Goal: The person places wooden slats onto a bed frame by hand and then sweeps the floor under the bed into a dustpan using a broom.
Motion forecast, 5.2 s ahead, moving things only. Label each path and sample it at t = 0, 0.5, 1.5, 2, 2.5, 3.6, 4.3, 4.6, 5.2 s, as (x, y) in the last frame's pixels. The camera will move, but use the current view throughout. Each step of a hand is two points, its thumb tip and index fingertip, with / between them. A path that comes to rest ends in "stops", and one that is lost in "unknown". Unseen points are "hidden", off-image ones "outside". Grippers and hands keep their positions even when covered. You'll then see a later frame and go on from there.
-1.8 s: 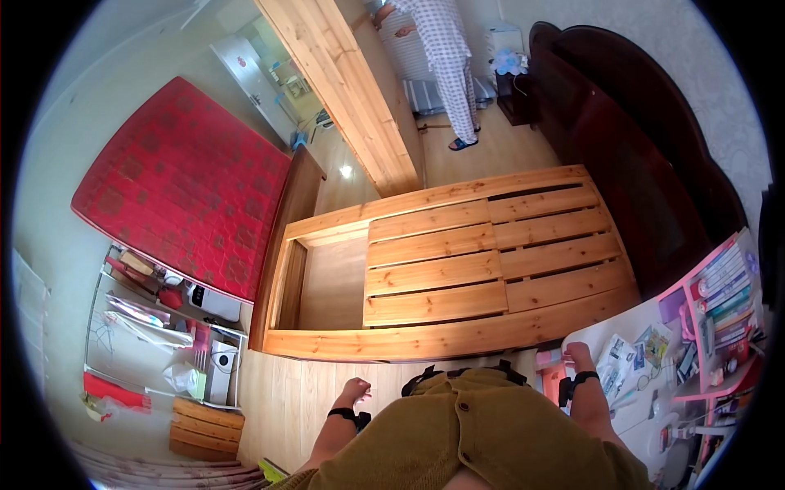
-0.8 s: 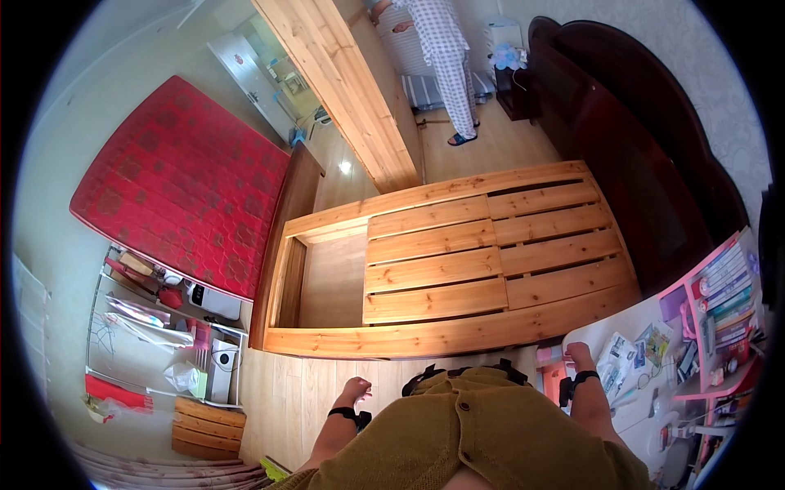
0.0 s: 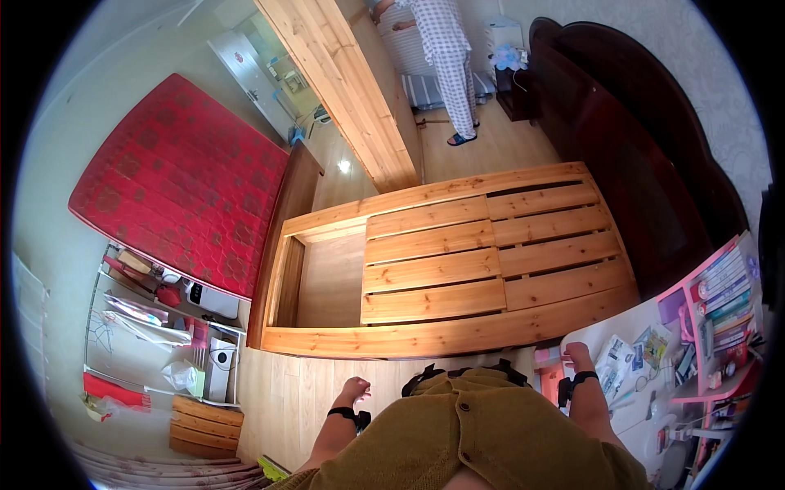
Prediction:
left hand: (369, 384)/(368, 384) (361, 378)/(342, 362) unknown
right hand: (568, 347)/(566, 347) (568, 345)/(566, 344) (671, 359)/(724, 304) (613, 383)/(651, 338) unknown

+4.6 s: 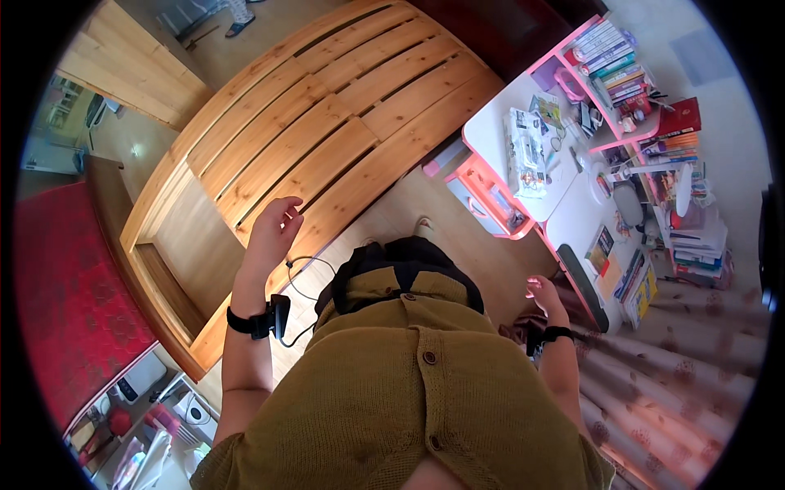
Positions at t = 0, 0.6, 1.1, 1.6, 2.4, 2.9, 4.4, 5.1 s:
left hand: (301, 218)/(300, 202) (300, 220)/(298, 207) (308, 214)/(307, 200) (316, 211)/(316, 196) (317, 261)/(307, 251) (341, 339)/(332, 334) (321, 465)/(315, 466) (261, 482)/(259, 482)
right hand: (529, 285)/(527, 281) (523, 281)/(521, 276) (520, 289)/(519, 284) (519, 286)/(517, 282) (472, 183)/(465, 179) (416, 174)/(408, 172) (275, 268)/(277, 265) (176, 387)/(177, 385)

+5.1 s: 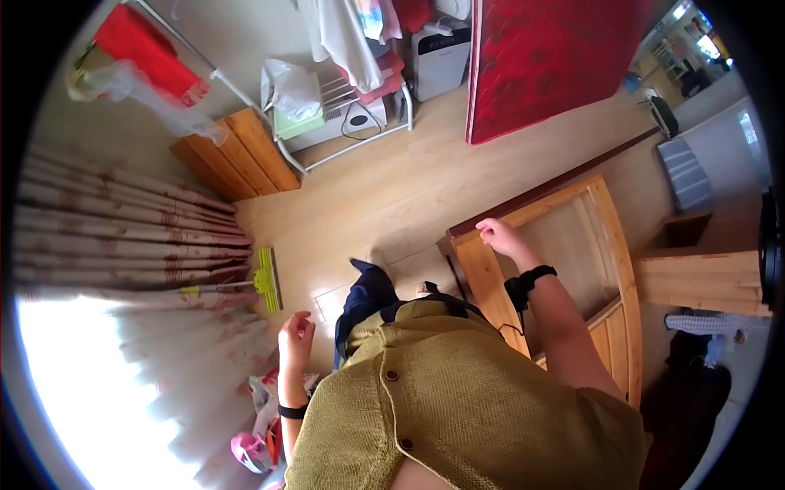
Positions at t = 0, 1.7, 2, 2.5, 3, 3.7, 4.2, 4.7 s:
left hand: (311, 325)/(308, 316) (497, 438)/(494, 439) (501, 427)/(499, 428) (460, 440)/(457, 440) (354, 430)/(350, 427) (308, 262)/(309, 258) (293, 266)/(291, 258) (543, 312)/(536, 324)
right hand: (481, 234)/(478, 229) (344, 355)/(343, 354) (337, 399)/(336, 398) (316, 303)/(315, 303) (436, 248)/(432, 247) (483, 174)/(481, 171) (483, 152)/(481, 153) (340, 170)/(338, 174)

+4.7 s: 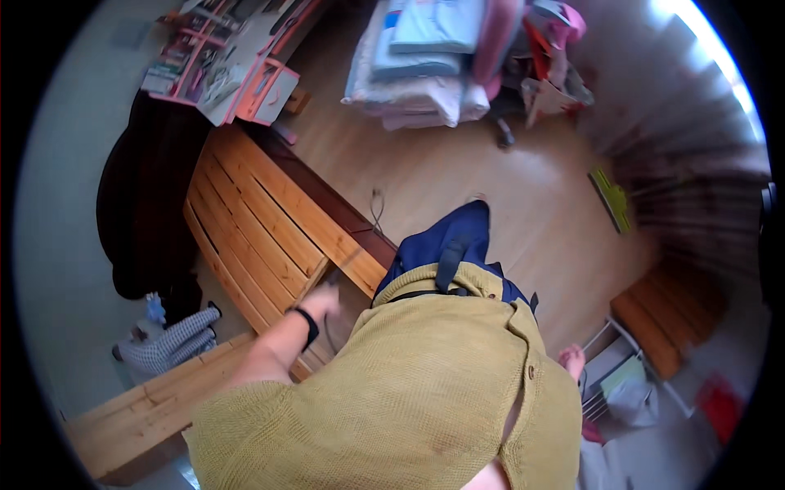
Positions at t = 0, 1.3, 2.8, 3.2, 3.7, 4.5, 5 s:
left hand: (335, 312)/(335, 294) (580, 335)/(583, 331) (476, 489)/(475, 488) outside outside outside outside
right hand: (570, 348)/(571, 343) (522, 400)/(526, 396) (418, 385)/(416, 383) (365, 437)/(363, 434) (348, 450)/(346, 446) (322, 484)/(323, 484) (290, 483)/(290, 482)

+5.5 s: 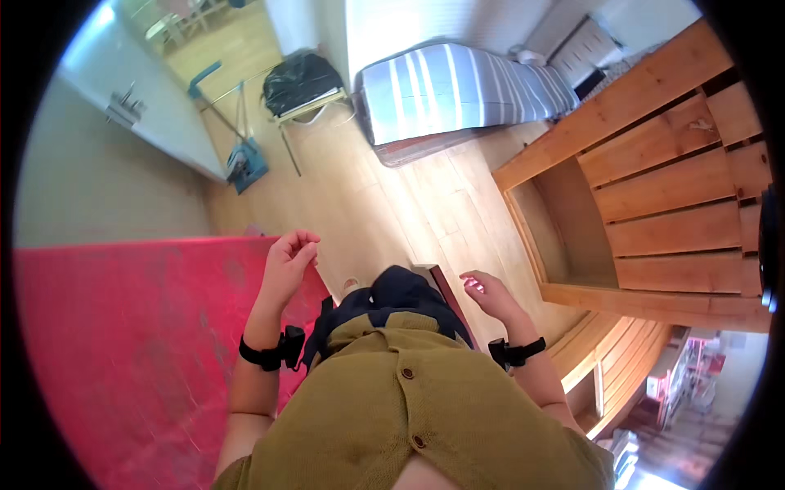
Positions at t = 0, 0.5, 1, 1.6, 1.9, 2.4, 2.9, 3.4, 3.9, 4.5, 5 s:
left hand: (313, 245)/(317, 241) (330, 97)/(333, 97) (434, 41)/(437, 43) (555, 38)/(561, 39) (603, 58)/(607, 57) (653, 64)/(654, 65) (659, 77)/(659, 87) (655, 65)/(657, 74) (656, 73)/(658, 66) (660, 59)/(666, 57) (662, 62)/(668, 58)
right hand: (467, 289)/(463, 280) (465, 166)/(461, 164) (521, 154)/(522, 153) (569, 204)/(574, 203) (610, 182)/(614, 181) (675, 116)/(691, 123) (668, 75)/(696, 87) (601, 155)/(601, 162) (573, 157)/(569, 159) (579, 157)/(573, 154) (582, 156)/(577, 155)

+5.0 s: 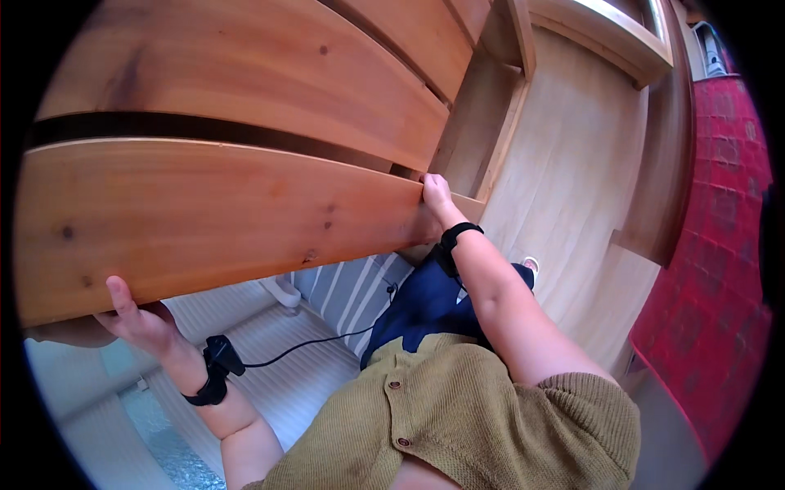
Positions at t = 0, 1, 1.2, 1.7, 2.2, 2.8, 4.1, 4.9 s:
pine slatted bed frame section: (270, 98) (270, 98) (270, 98) (270, 98) (229, 58) (205, 65) (220, 134) (212, 114)
left hand: (111, 278)/(87, 264) (116, 278)/(97, 261) (114, 278)/(94, 261) (115, 282)/(97, 266) (109, 290)/(87, 271) (113, 286)/(102, 280) (149, 315)/(134, 305) (146, 299)/(133, 288)
right hand: (424, 175)/(419, 181) (434, 169)/(431, 176) (434, 172)/(430, 178) (436, 172)/(432, 181) (436, 173)/(431, 180) (470, 160)/(460, 167) (467, 182)/(451, 193) (462, 184)/(461, 187)

